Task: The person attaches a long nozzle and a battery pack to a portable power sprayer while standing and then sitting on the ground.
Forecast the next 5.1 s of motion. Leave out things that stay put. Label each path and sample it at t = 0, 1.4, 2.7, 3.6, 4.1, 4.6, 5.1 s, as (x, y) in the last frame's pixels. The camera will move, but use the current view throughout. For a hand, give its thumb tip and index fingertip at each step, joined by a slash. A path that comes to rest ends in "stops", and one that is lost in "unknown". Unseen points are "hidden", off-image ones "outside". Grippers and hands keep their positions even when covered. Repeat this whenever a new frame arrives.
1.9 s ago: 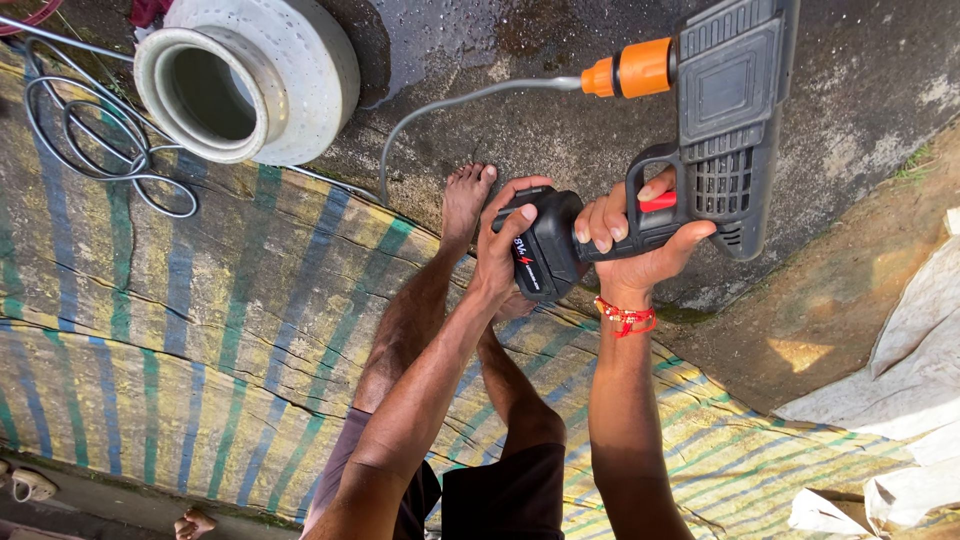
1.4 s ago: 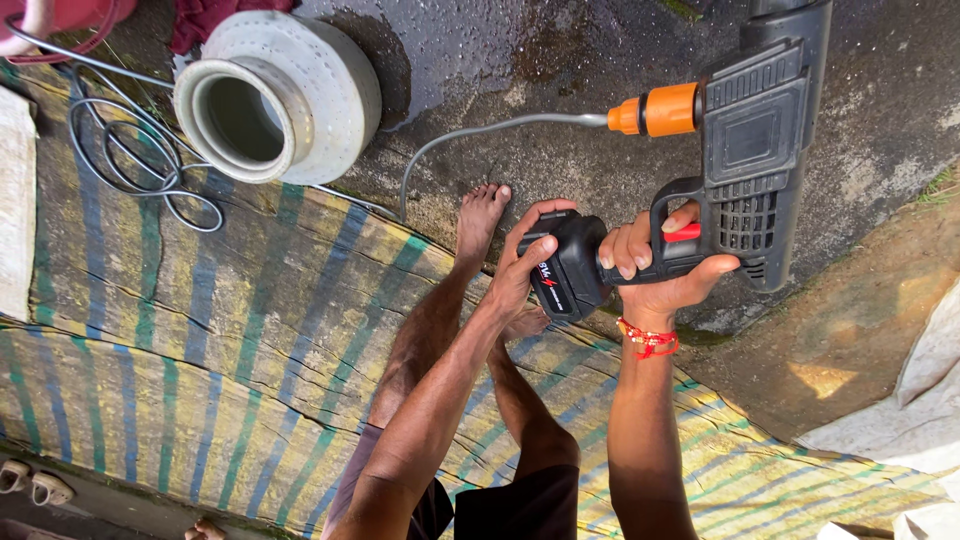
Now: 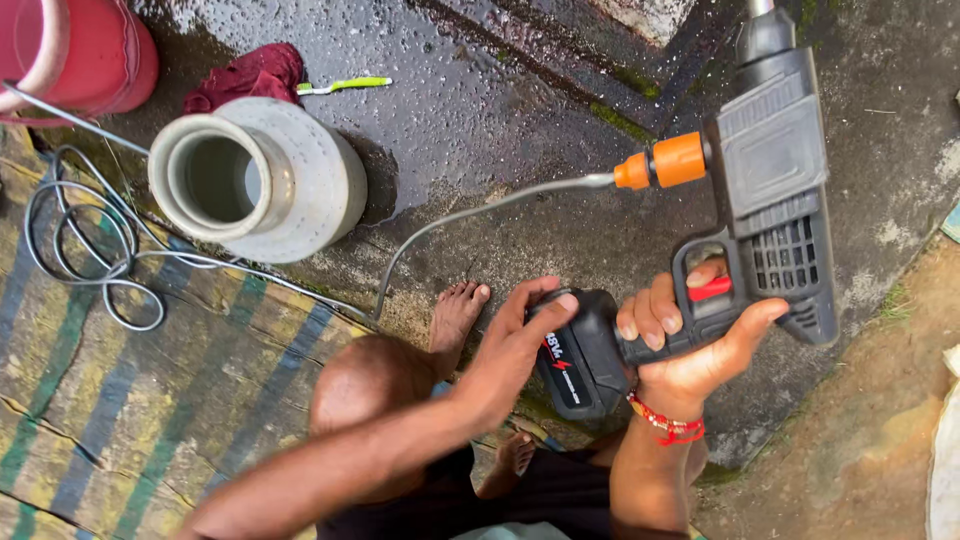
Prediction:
grey cordless power sprayer with battery pack: (750, 243) (740, 237) (734, 228) (735, 228) (733, 223) stops
left hand: (560, 303)/(557, 285) (572, 313)/(537, 265) (571, 303)/(534, 259) (574, 302)/(536, 257) stops
right hand: (792, 315)/(697, 300) (769, 299)/(681, 272) (760, 292)/(675, 268) (760, 293)/(675, 266) (763, 287)/(675, 262) (769, 284)/(680, 258) (771, 280)/(679, 254)

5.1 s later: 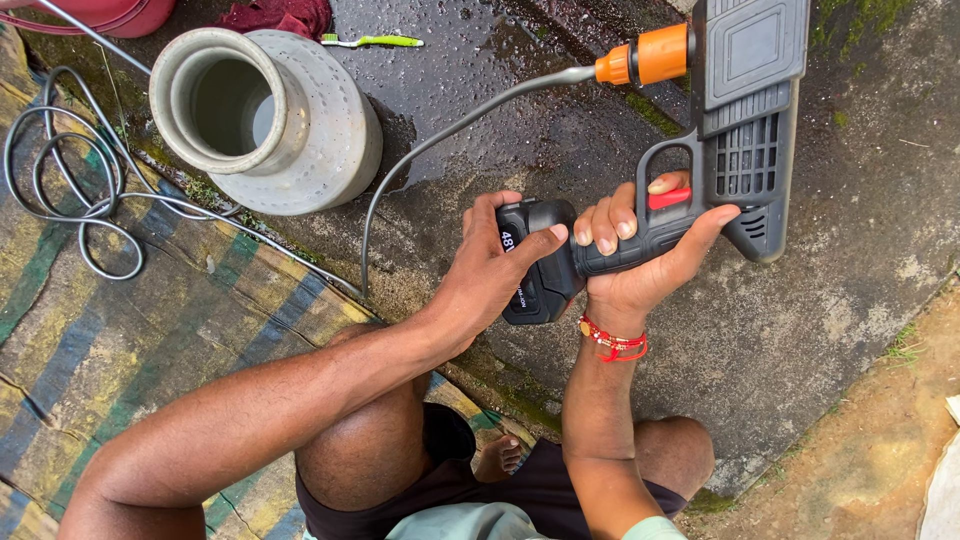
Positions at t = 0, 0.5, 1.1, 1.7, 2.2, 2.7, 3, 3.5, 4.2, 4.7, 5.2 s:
grey cordless power sprayer with battery pack: (715, 154) (708, 151) (705, 150) (705, 143) (699, 125) (693, 119) (692, 113) (725, 144) (761, 201) (751, 228) (732, 234)
left hand: (559, 231)/(516, 202) (555, 227)/(513, 202) (551, 223)/(508, 200) (555, 220)/(511, 198) (553, 214)/(506, 191) (551, 212)/(504, 191) (551, 211)/(502, 188) (570, 226)/(522, 195) (595, 258)/(548, 215) (587, 275)/(547, 224) (573, 283)/(535, 230)
right hand: (741, 221)/(658, 195) (733, 216)/(652, 193) (730, 218)/(648, 193) (731, 210)/(649, 188) (730, 191)/(645, 172) (727, 184)/(641, 168) (725, 178)/(639, 164) (751, 211)/(666, 187) (776, 270)/(696, 233) (759, 298)/(687, 254) (741, 304)/(670, 259)

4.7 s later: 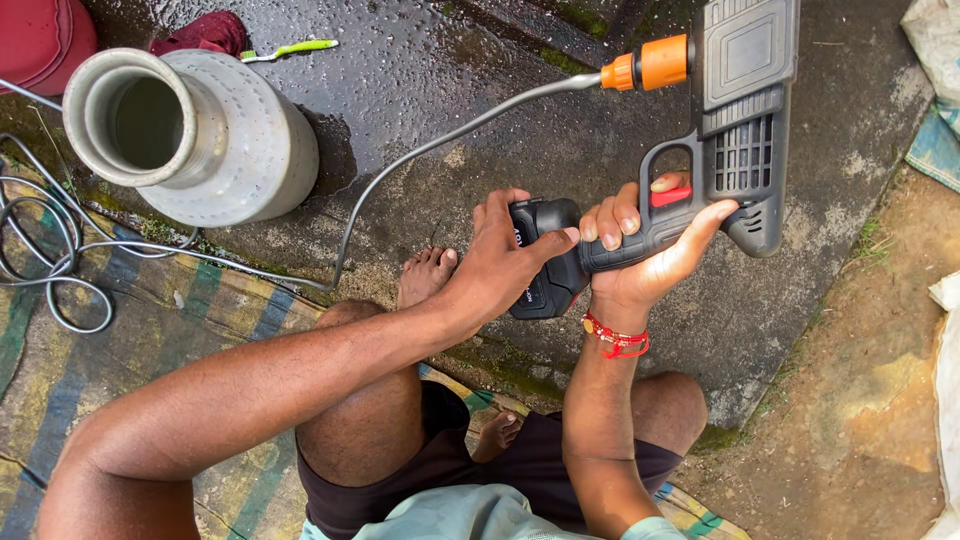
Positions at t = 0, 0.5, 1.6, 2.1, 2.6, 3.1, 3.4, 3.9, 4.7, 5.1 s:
grey cordless power sprayer with battery pack: (715, 152) (698, 161) (677, 105) (676, 109) (681, 113) (677, 109) (680, 105) (676, 99) (665, 93) (638, 79)
left hand: (570, 235)/(523, 197) (559, 245)/(513, 206) (549, 205)/(495, 178) (545, 205)/(494, 180) (548, 204)/(497, 176) (547, 204)/(496, 177) (548, 202)/(496, 172) (544, 199)/(492, 171) (536, 199)/(482, 170) (522, 191)/(468, 168)
right hand: (740, 217)/(661, 191) (723, 226)/(646, 200) (709, 166)/(630, 153) (704, 173)/(628, 158) (707, 173)/(631, 157) (706, 170)/(630, 155) (707, 167)/(630, 153) (704, 163)/(625, 149) (698, 155)/(617, 144) (674, 139)/(597, 131)

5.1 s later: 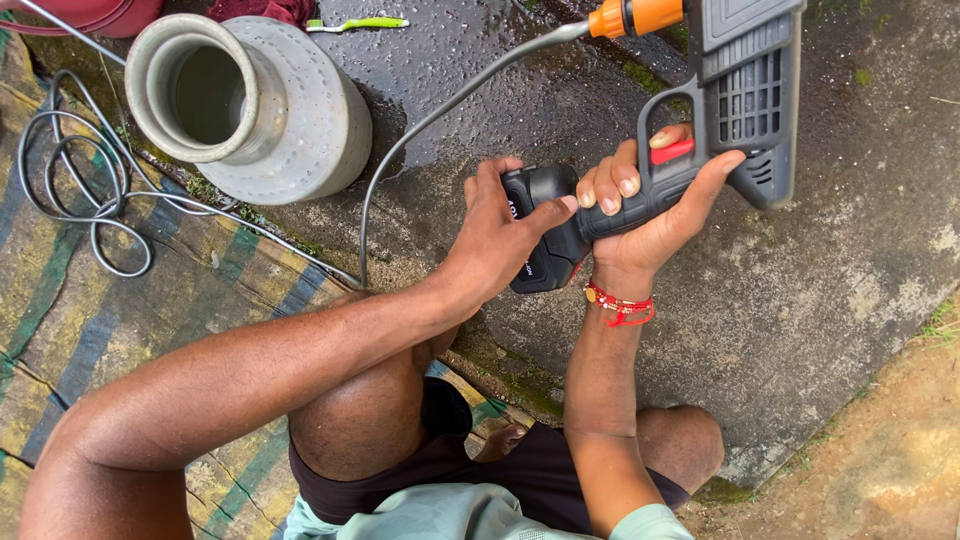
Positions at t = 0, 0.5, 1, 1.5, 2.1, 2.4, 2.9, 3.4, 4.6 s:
grey cordless power sprayer with battery pack: (717, 100) (655, 68) (656, 65) (653, 61) (647, 59) (649, 53) (645, 38) (629, 29) (618, 24)
left hand: (567, 202)/(515, 168) (520, 149)/(471, 131) (519, 144)/(470, 126) (518, 139)/(468, 122) (515, 141)/(463, 123) (517, 139)/(465, 120) (515, 130)/(464, 111) (499, 112)/(451, 100) (495, 105)/(445, 95)
right hand: (745, 173)/(660, 151) (681, 113)/(603, 101) (677, 110)/(603, 93) (676, 102)/(601, 92) (669, 104)/(594, 93) (675, 98)/(597, 89) (674, 79)/(594, 74) (654, 65)/(577, 62) (643, 61)/(571, 51)

